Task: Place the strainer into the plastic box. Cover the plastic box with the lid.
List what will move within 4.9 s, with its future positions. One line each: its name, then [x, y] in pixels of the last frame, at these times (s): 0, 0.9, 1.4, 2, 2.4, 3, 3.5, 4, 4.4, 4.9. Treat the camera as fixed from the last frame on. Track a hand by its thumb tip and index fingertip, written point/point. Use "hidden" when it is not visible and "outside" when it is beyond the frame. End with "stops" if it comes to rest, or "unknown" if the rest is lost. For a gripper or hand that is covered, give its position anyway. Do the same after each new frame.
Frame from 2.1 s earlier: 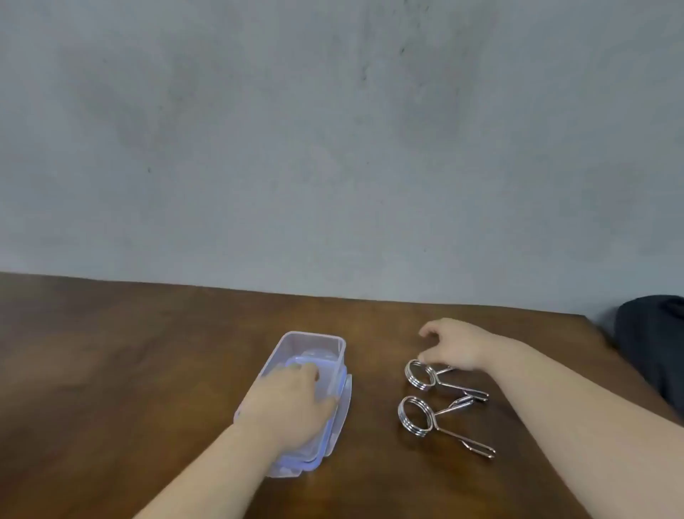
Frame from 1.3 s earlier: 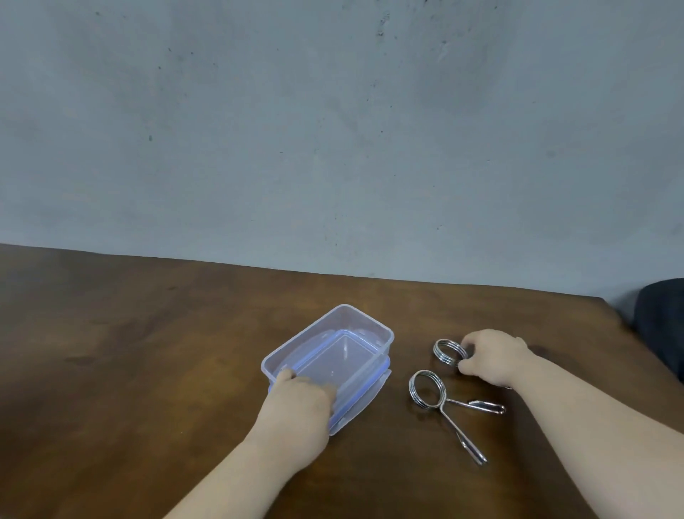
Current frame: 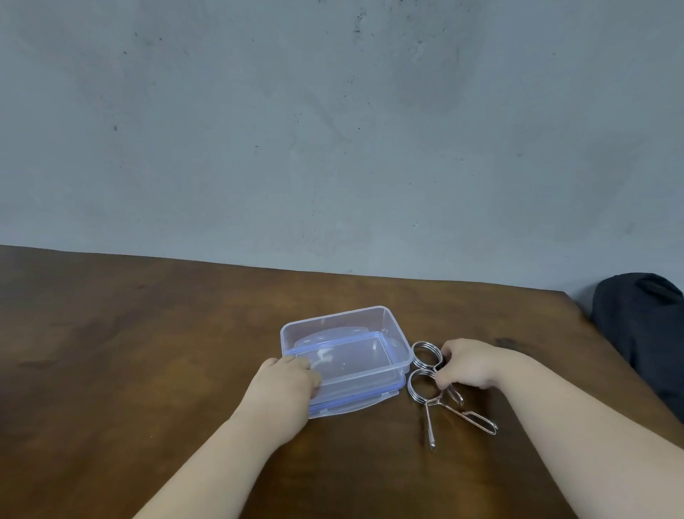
clear plastic box: [345, 353] [353, 373] [354, 368] [356, 367] [356, 367] [356, 367] [356, 367] [352, 363] [366, 351] [382, 329]
clear lid with blue rim: [346, 371] [356, 388] [356, 384] [356, 382] [356, 382] [356, 382] [356, 382] [356, 382] [353, 390] [367, 422]
metal coil strainer with handles: [437, 365] [336, 362] stops
metal coil strainer with handles: [436, 401] [436, 401] [436, 401] [438, 410] [456, 392] [357, 343] [360, 371] [375, 375] stops
left hand: [296, 389]/[313, 386] [304, 391]/[314, 387] [289, 403]/[309, 388] [311, 401]/[319, 376] [308, 396]/[318, 376] [302, 398]/[313, 378] [306, 395]/[314, 376] [315, 396]/[307, 356] [325, 417]/[302, 349] [295, 401]/[304, 405]
right hand: [440, 385]/[443, 374] [350, 371]/[361, 364] [348, 342]/[343, 338] [461, 393]/[471, 406] [467, 362]/[468, 386] [345, 312]/[339, 319] [348, 346]/[351, 356] [359, 377]/[378, 386] [388, 372]/[410, 388] [403, 348]/[428, 360]

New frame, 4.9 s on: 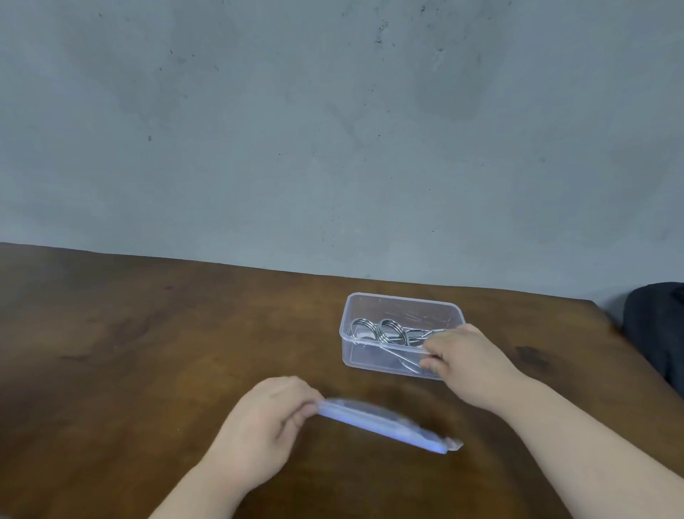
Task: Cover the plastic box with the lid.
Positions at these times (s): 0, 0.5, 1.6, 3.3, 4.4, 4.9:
clear plastic box: [401, 334] [388, 382] stops
clear lid with blue rim: [385, 425] [359, 402] [392, 368] stops
left hand: [315, 401]/[323, 406] [300, 336]/[315, 347] [350, 320]/[343, 339] [338, 325]/[342, 337] [340, 323]/[351, 337] [334, 319]/[349, 319]
right hand: [421, 354]/[446, 366] [420, 419]/[409, 391] [459, 348]/[451, 363] [453, 351]/[447, 357] [444, 343]/[433, 355] [436, 348]/[423, 331]

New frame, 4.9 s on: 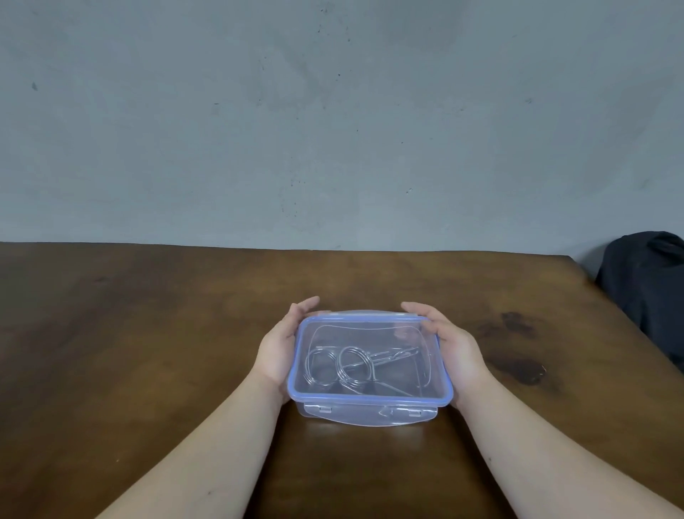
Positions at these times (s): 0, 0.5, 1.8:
clear plastic box: [369, 377] [367, 383] [367, 393]
left hand: [301, 305]/[319, 303] [346, 388]/[350, 319] [351, 359]/[332, 300]
right hand: [420, 327]/[403, 310] [387, 354]/[383, 314] [390, 378]/[379, 308]

